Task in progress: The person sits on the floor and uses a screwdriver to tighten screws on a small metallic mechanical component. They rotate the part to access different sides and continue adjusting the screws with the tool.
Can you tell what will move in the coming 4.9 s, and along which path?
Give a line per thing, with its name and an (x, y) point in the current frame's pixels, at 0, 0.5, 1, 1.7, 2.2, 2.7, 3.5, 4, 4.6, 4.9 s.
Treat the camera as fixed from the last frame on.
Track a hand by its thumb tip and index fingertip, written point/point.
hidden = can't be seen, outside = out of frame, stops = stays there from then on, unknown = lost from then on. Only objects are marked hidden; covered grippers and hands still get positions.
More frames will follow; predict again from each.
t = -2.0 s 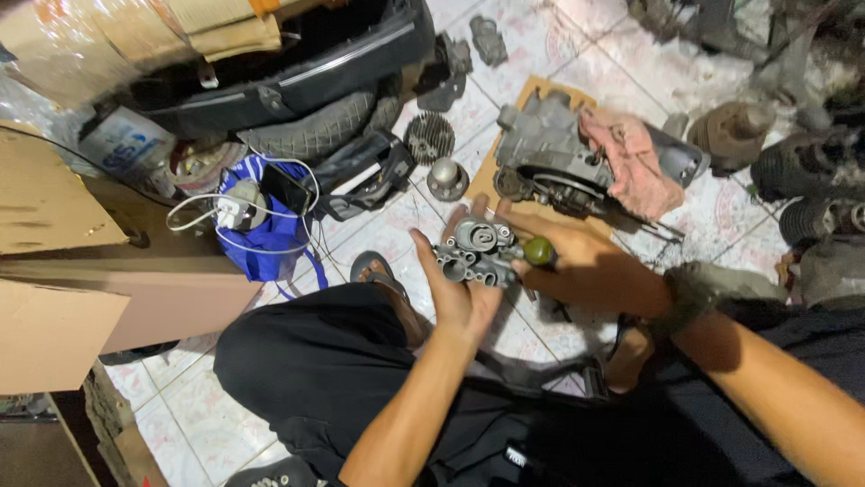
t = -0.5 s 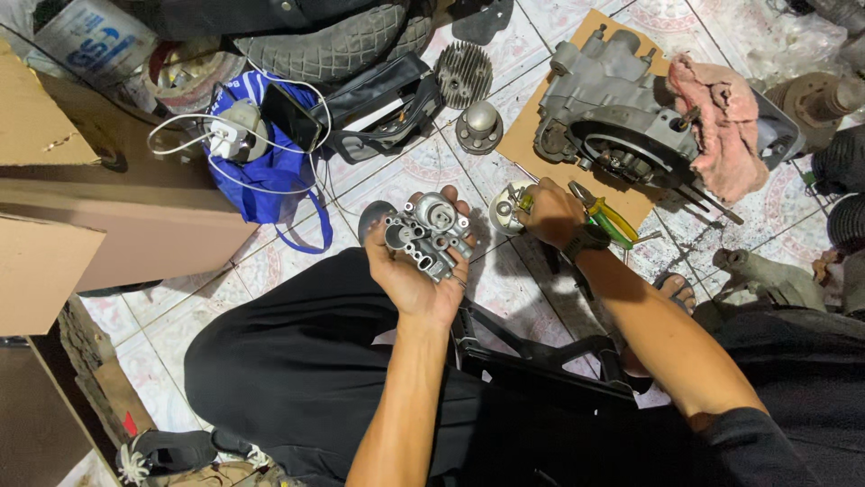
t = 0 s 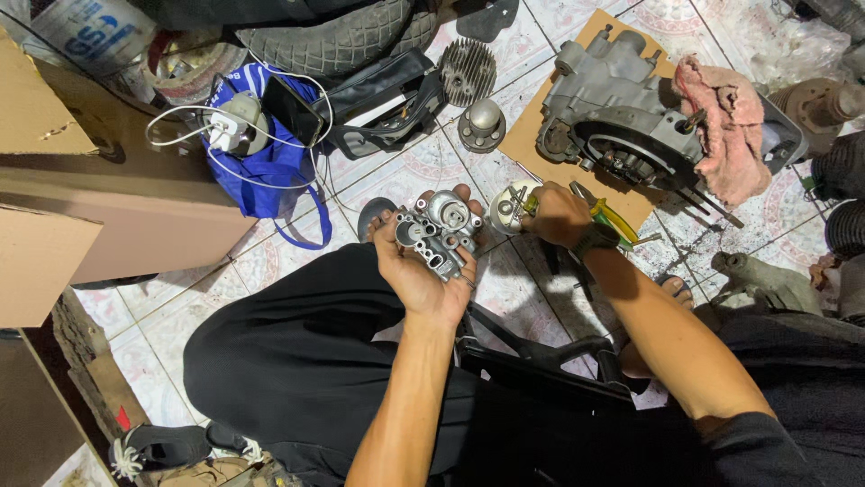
gray metal carburetor body: (437, 234) (456, 235) (527, 264) (545, 279) (544, 278) (550, 280) (546, 277) stops
yellow and black screwdriver: (531, 204) (562, 214) (714, 315) (678, 335) (672, 335) (716, 309) (703, 308) (691, 312) (665, 314) (685, 312)
round brass-colored filter disc: hidden (542, 214) (644, 288) (616, 303) (611, 301) (637, 307) (644, 310) (631, 304) (611, 295) (622, 291)
left hand: (398, 217)/(433, 199) (421, 216)/(457, 198) (490, 228)/(535, 209) (515, 236)/(552, 227) (512, 235)/(546, 225) (519, 235)/(554, 229) (517, 234)/(549, 229) (514, 232)/(549, 227) (510, 233)/(537, 226) (504, 238)/(529, 227)
right hand: (522, 214)/(532, 203) (544, 223)/(542, 200) (644, 305)/(643, 274) (649, 323)/(629, 309) (649, 321)/(630, 308) (651, 316)/(655, 313) (650, 307)/(649, 305) (642, 305)/(631, 297) (634, 299)/(623, 302) (629, 303)/(631, 300)

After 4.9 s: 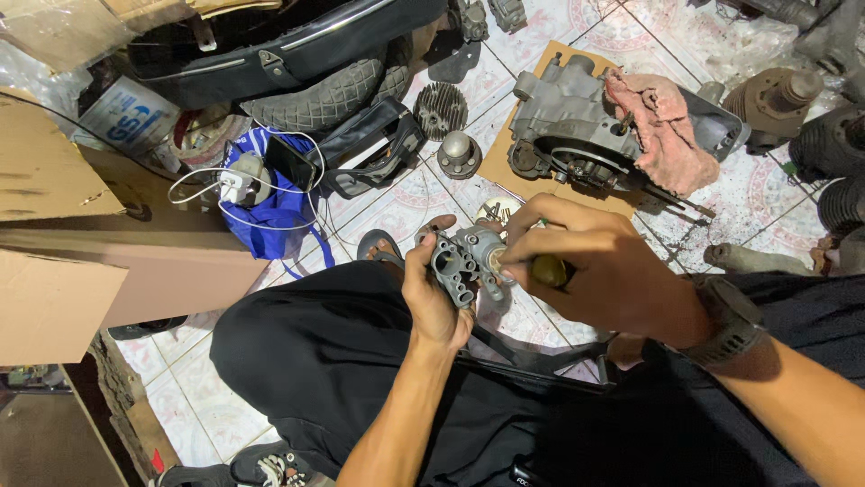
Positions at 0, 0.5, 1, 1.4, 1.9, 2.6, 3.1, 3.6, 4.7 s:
gray metal carburetor body: (466, 264) (465, 266) (461, 265) (464, 265) (461, 266) (465, 258) (468, 259) (468, 258) (398, 249)
yellow and black screwdriver: (549, 271) (578, 241) (546, 255) (563, 238) (551, 245) (547, 278) (549, 270) (547, 256) (563, 193)
round brass-colored filter disc: (497, 260) (495, 266) (495, 267) (496, 271) (495, 268) (503, 262) (508, 260) (508, 262) (413, 229)
left hand: (429, 237)/(452, 226) (426, 242)/(453, 224) (423, 242)/(443, 225) (425, 244)/(450, 219) (422, 243)/(444, 222) (431, 242)/(442, 223) (438, 240)/(444, 226) (436, 241)/(442, 226) (354, 231)/(388, 224)
right hand: (505, 270)/(504, 266) (519, 268)/(509, 252) (493, 271)/(510, 264) (509, 269)/(505, 265) (515, 271)/(509, 269) (549, 258)/(523, 264) (526, 259)/(534, 263) (509, 264)/(539, 262) (542, 190)/(539, 183)

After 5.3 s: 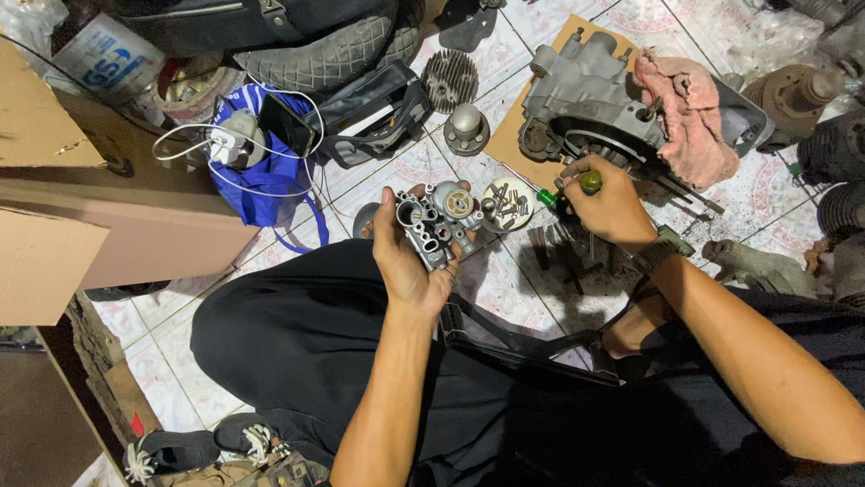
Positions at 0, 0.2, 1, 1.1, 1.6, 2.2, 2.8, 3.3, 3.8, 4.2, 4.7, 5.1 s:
gray metal carburetor body: (435, 221) (428, 220) (395, 227) (396, 228) (433, 237) (471, 247) (462, 245) (456, 244) (456, 240) (454, 237) (443, 233) (415, 231)
yellow and black screwdriver: (589, 181) (582, 191) (490, 213) (489, 215) (540, 200) (570, 238) (527, 267) (512, 285) (510, 285) (513, 283) (546, 244) (547, 196)
round brass-colored filter disc: (458, 203) (448, 201) (412, 210) (416, 212) (459, 224) hidden hidden hidden hidden hidden hidden hidden
small round metal cap: hidden hidden hidden hidden (503, 211) (505, 242) (494, 236) (484, 242) (484, 243) (487, 241) (467, 230) (431, 223)
left hand: (386, 192)/(428, 190) (380, 191)/(421, 190) (349, 204)/(388, 200) (353, 207)/(389, 201) (397, 206)/(426, 202) (438, 214)/(464, 216) (430, 215)/(458, 216) (421, 214)/(440, 204) (471, 226)/(457, 203) (472, 233)/(448, 205) (458, 220)/(429, 199) (416, 214)/(399, 199)
right hand: (571, 178)/(565, 175) (563, 188)/(557, 181) (489, 207)/(496, 211) (487, 206)/(494, 213) (506, 206)/(504, 193) (522, 237)/(509, 221) (492, 259)/(496, 231) (488, 270)/(489, 244) (490, 269)/(485, 236) (490, 268)/(485, 235) (509, 233)/(510, 193) (534, 200)/(527, 189)

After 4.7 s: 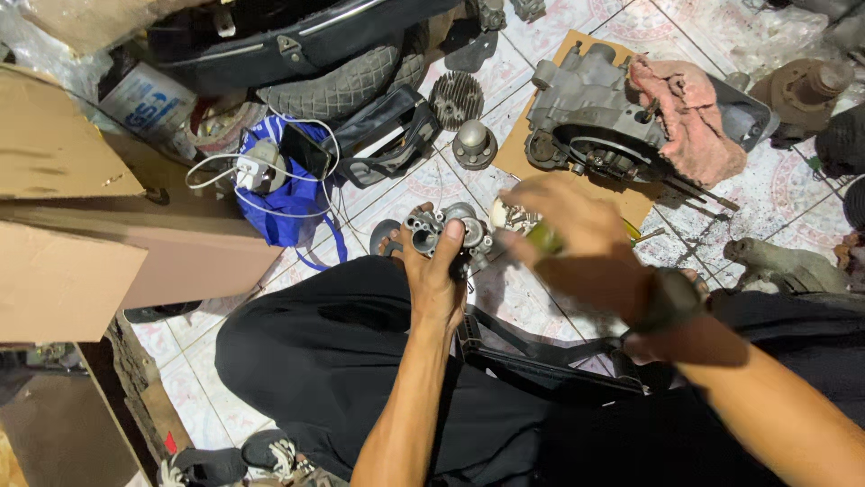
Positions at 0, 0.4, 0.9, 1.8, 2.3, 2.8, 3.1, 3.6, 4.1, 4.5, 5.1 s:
gray metal carburetor body: (447, 237) (422, 237) (418, 236) (415, 239) (430, 239) (452, 243) stops
yellow and black screwdriver: (543, 239) (552, 200) (558, 204) (550, 191) (514, 209) (531, 244) (515, 261) (509, 257) (508, 256) (512, 250) (515, 253)
small round metal cap: (470, 233) (437, 229) (434, 229) (433, 233) (443, 232) (474, 237) (475, 237) (471, 241) (475, 239) stops
left hand: (461, 222)/(434, 206) (422, 220)/(407, 208) (419, 222)/(406, 208) (412, 225)/(402, 211) (391, 222)/(405, 213) (424, 233)/(426, 226) (429, 232)/(422, 225) (434, 226)/(426, 218) stops
right hand: (507, 230)/(506, 193) (539, 204)/(532, 195) (512, 214)/(504, 207) (502, 214)/(500, 212) (505, 220)/(507, 209) (481, 243)/(480, 235) (475, 250)/(471, 245) (479, 246)/(466, 236) stops

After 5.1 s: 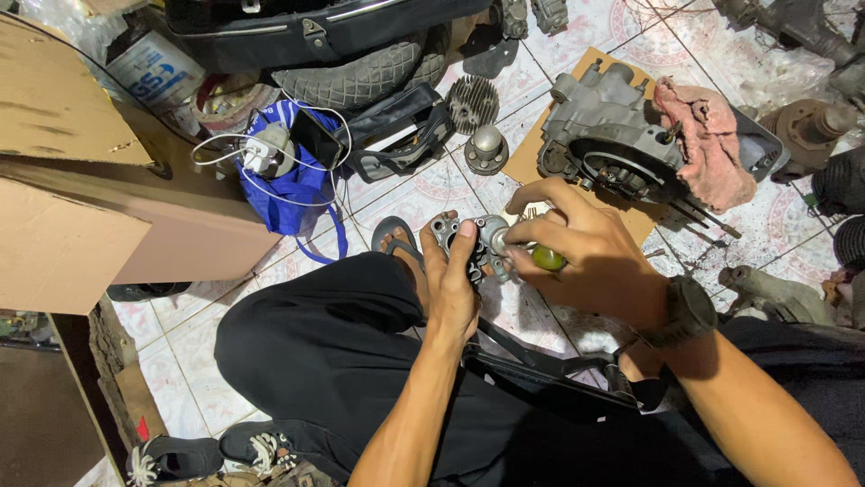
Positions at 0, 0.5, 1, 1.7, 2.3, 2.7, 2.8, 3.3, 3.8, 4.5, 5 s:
gray metal carburetor body: (474, 243) (481, 244) (497, 248) stops
yellow and black screwdriver: (549, 257) (687, 206) (718, 234) (691, 208) (678, 214) (596, 220) (599, 219) (580, 204) (564, 222) (571, 208) (583, 198)
small round metal cap: (501, 239) (507, 240) (522, 248) stops
left hand: (466, 224)/(454, 216) (470, 225)/(432, 231) (497, 230)/(446, 226) (513, 234)/(480, 220) (511, 233)/(478, 221) (507, 232)/(458, 224) (509, 232)/(460, 225) (509, 233)/(456, 230) stops
right hand: (512, 254)/(506, 232) (799, 122)/(722, 162) (852, 185)/(801, 204) (723, 172)/(762, 143) (664, 208)/(730, 156) (550, 260)/(587, 192) (547, 263)/(566, 195) (556, 236)/(541, 216) (547, 235)/(532, 219) (551, 237)/(543, 218) (554, 237)/(542, 217)

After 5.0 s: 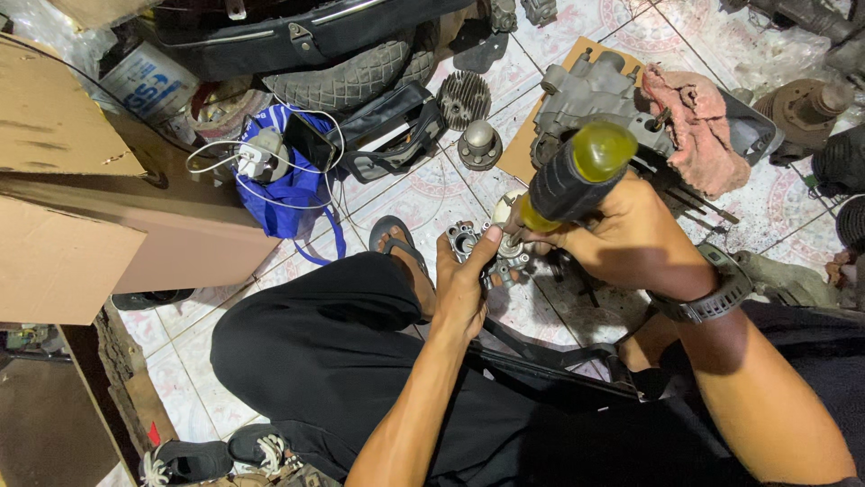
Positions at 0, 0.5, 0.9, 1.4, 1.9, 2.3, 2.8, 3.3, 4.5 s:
yellow and black screwdriver: (561, 191) (568, 184) (556, 201) (561, 211) (565, 198) (570, 214) (571, 204) (568, 215) (562, 214)
left hand: (495, 232)/(446, 233) (494, 230)/(456, 225) (497, 231)/(445, 234) (495, 230)/(470, 224) (496, 230)/(466, 226) (493, 229)/(448, 229) (495, 229)/(448, 229) (493, 229)/(460, 225) (496, 230)/(464, 225)
right hand: (534, 232)/(521, 212) (541, 227)/(522, 219) (531, 244)/(518, 223) (528, 258)/(520, 223) (524, 250)/(521, 218) (524, 254)/(531, 210) (521, 251)/(520, 225) (523, 256)/(529, 215) (524, 261)/(528, 214)

